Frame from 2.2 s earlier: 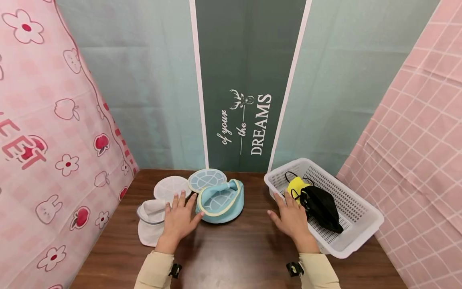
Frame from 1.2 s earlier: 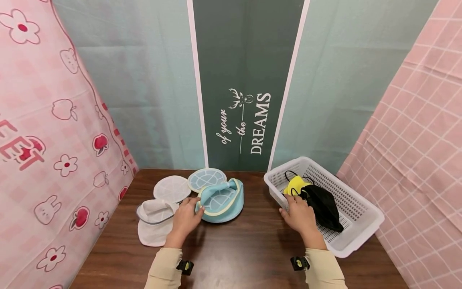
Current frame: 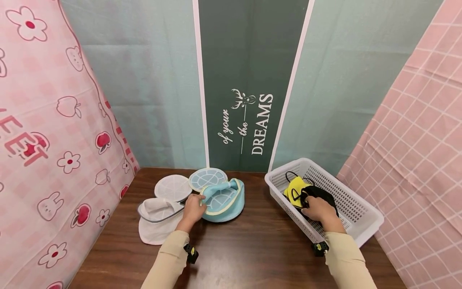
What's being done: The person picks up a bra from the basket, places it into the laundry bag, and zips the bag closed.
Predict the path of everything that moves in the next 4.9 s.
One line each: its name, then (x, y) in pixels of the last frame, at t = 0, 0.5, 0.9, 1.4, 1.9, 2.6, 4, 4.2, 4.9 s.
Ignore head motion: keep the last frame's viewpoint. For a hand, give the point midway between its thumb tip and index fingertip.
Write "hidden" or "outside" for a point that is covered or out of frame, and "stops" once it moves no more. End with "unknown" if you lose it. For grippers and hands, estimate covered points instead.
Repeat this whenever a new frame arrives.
blue mesh laundry bag: (221, 198) (222, 199) (224, 200) (230, 201) stops
left hand: (208, 203) (211, 204) (214, 202) (222, 202) stops
right hand: (312, 206) (319, 204) (322, 205) (325, 204) (328, 203) (330, 205) (335, 202) stops

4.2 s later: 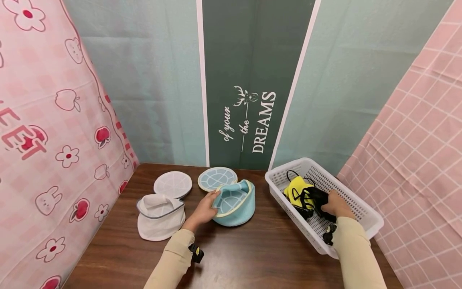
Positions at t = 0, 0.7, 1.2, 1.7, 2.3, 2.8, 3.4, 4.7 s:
black bra: (316, 201) (317, 201) (321, 202) (321, 202) (322, 199) (322, 196) (324, 188) (297, 180)
right hand: (336, 204) (335, 202) (337, 205) (336, 204) (335, 199) (334, 197) (340, 193) (313, 187)

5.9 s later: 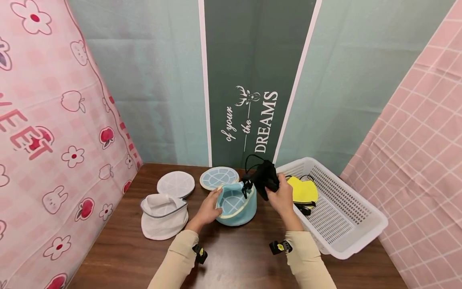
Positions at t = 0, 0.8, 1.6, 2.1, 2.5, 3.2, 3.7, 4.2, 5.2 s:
blue mesh laundry bag: (235, 201) (234, 205) (230, 207) (231, 209) (232, 210) (233, 212) (234, 212) (236, 209) (237, 207)
black bra: (264, 178) (249, 182) (242, 192) (241, 199) (236, 198) stops
right hand: (275, 183) (257, 186) (250, 194) (250, 205) (244, 203) (241, 207) stops

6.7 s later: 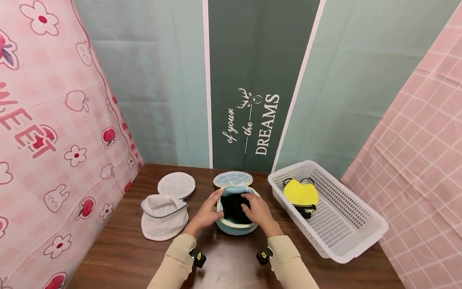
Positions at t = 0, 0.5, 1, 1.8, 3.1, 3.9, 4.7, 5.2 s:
right hand: (246, 202) (249, 192) (254, 185) (253, 183) (257, 179) (259, 175) (262, 175) (266, 179)

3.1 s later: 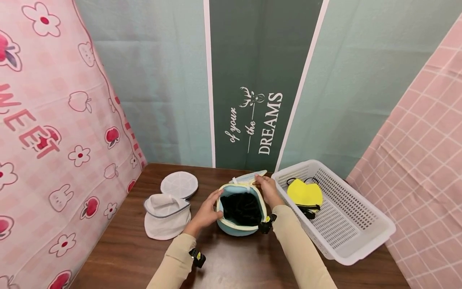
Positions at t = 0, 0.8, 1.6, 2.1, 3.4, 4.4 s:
right hand: (260, 179) (261, 175) (265, 175) (269, 179) (269, 183) (269, 185)

